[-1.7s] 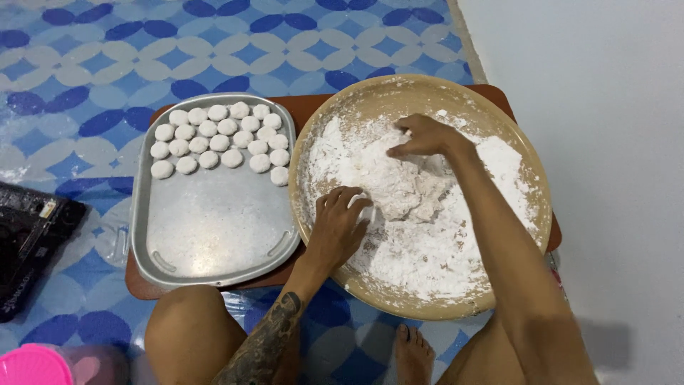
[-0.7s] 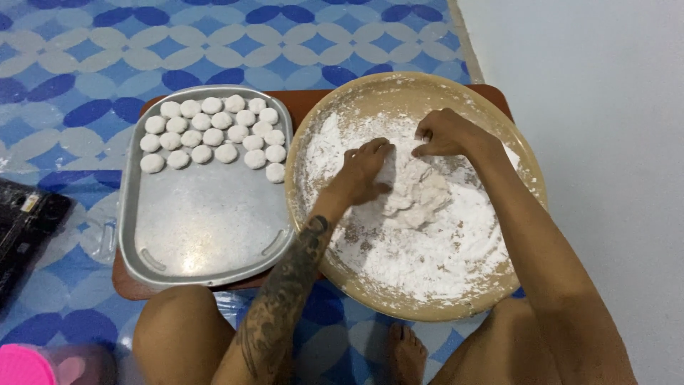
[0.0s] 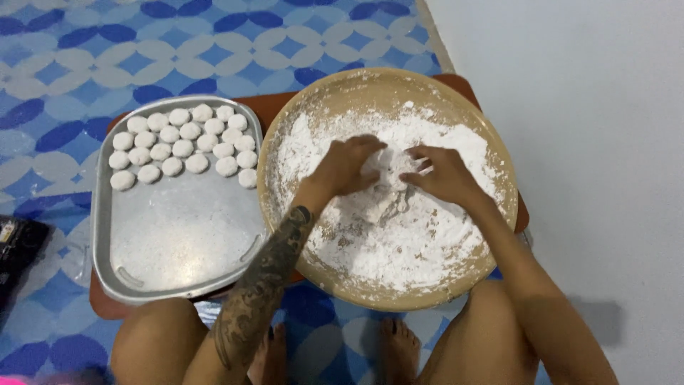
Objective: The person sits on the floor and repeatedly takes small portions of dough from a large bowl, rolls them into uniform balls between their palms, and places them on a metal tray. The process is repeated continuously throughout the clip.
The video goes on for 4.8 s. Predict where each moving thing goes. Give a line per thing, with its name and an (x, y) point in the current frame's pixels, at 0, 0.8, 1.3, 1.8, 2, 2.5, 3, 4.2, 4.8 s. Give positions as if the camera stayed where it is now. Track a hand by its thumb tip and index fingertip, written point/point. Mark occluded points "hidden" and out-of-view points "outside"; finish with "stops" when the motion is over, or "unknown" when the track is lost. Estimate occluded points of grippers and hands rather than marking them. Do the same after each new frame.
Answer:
large floury dough lump: (385, 184) (386, 187) (390, 191) (390, 190) (391, 190) (392, 189) (390, 188) (372, 200) (372, 200)
small white dough ball: hidden hidden hidden (439, 185) (439, 184) (438, 178) (468, 181) (432, 193) (448, 194)
left hand: (377, 175)/(386, 147) (380, 174)/(384, 159) (380, 173)/(386, 158) (379, 172)/(384, 160) (379, 173)/(384, 160) (378, 173)/(385, 160) (379, 172)/(385, 159) (429, 203)/(424, 185) (361, 234)/(358, 177)
right hand: (402, 180)/(408, 153) (422, 184)/(426, 172) (414, 190)/(416, 168) (427, 195)/(435, 179) (429, 192)/(436, 177) (421, 180)/(428, 172) (451, 190)/(462, 175) (438, 188)/(438, 174) (439, 208)/(441, 188)

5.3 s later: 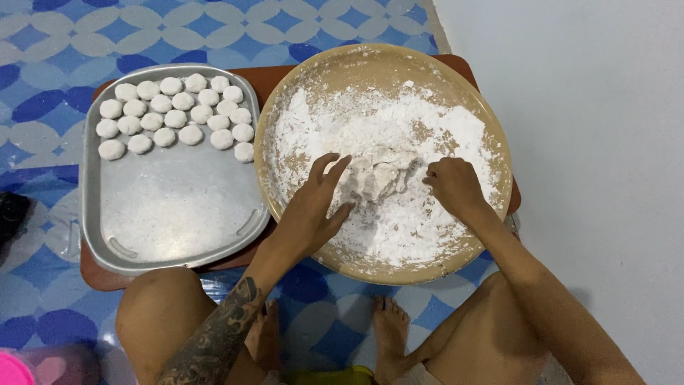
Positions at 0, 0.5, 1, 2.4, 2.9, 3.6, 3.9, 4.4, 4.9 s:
small white dough ball: (431, 175) (442, 177) (440, 178) (435, 176) (444, 173) (455, 168) (448, 179) (439, 173) (443, 170)
left hand: (349, 205)/(352, 157) (345, 206)/(347, 160) (343, 206)/(344, 162) (335, 202)/(337, 160) stops
right hand: (428, 180)/(428, 179) (436, 190)/(435, 180) (428, 189)/(435, 178) (432, 183)/(433, 176) (437, 182)/(439, 173) (443, 178)/(453, 161) (439, 191)/(439, 176) (437, 177)/(435, 173) (435, 177)/(438, 169)

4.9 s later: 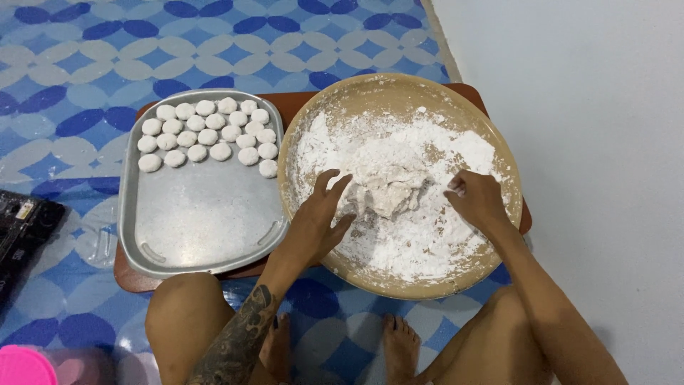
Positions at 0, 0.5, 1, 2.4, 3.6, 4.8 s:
small white dough ball: (455, 190) (447, 203) (449, 204) (375, 199) (380, 193) (381, 193)
left hand: (352, 216)/(351, 177) (352, 216)/(351, 177) (352, 216)/(353, 180) (379, 207)/(372, 187) (376, 204)/(372, 193) (377, 202)/(378, 187)
right hand: (447, 197)/(451, 189) (445, 206)/(445, 204) (444, 218)/(447, 200) (382, 200)/(385, 194) (384, 199)/(393, 185) (384, 199)/(391, 184)

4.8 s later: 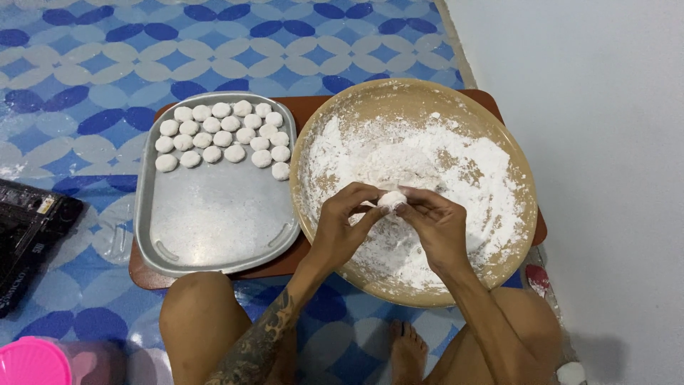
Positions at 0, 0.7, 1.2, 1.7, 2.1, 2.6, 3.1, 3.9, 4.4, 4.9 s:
left hand: (388, 209)/(389, 194) (388, 212)/(387, 197) (384, 206)/(383, 180) (387, 207)/(387, 189) (384, 204)/(382, 192) (388, 209)/(385, 197) (390, 208)/(391, 188) stops

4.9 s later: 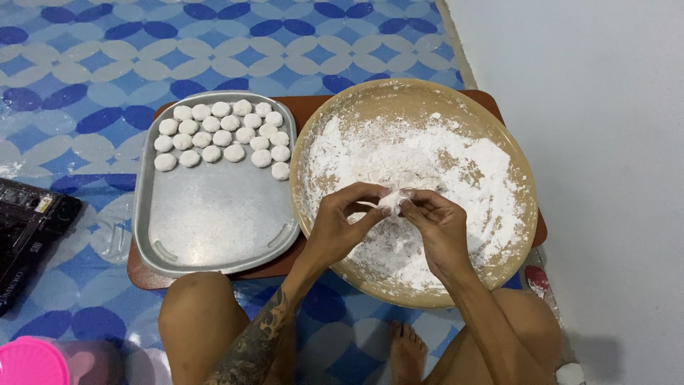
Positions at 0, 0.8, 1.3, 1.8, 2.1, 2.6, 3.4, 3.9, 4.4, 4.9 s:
small white dough ball: (391, 202) (382, 208) (377, 212) (359, 190) (380, 196) (394, 200) (391, 205) (393, 206) stops
left hand: (389, 212)/(390, 190) (391, 219)/(391, 189) (383, 219)/(382, 202) (366, 195)/(360, 177) (381, 204)/(376, 187) (387, 208)/(383, 195) (389, 210)/(385, 193) (390, 209)/(388, 197) (389, 207)/(387, 186) (383, 203)/(386, 179)
right hand: (402, 201)/(403, 194) (396, 201)/(393, 200) (392, 205)/(394, 207) (380, 263)/(371, 264) (395, 206)/(400, 191) (401, 203)/(408, 191) (402, 202)/(396, 197) (397, 208)/(398, 195) (398, 206)/(394, 194) (394, 213)/(398, 192)

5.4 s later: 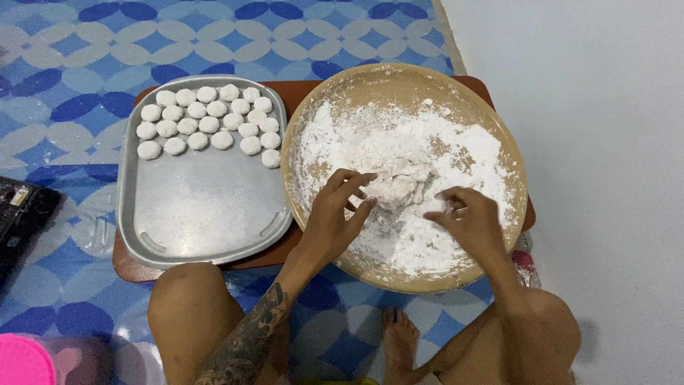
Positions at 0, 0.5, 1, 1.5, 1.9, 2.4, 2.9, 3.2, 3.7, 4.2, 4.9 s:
small white dough ball: (451, 209) (429, 214) (393, 194) (388, 192) (390, 188) (387, 188) stops
left hand: (370, 198)/(376, 175) (373, 208)/(378, 185) (386, 202)/(386, 186) (387, 200)/(383, 183) (386, 195)/(385, 180) (383, 195)/(383, 177) (386, 196)/(383, 177) (385, 194)/(380, 180) (384, 192)/(379, 172) (381, 188)/(380, 174) (386, 190)/(384, 173)
right hand: (428, 218)/(440, 198) (417, 221)/(421, 208) (398, 204)/(405, 189) (394, 196)/(396, 184) (391, 196)/(394, 180) (391, 192)/(397, 182) (396, 190)/(404, 180) (394, 189)/(403, 177) (395, 190)/(399, 179) (383, 200)/(392, 178) (391, 194)/(402, 176)

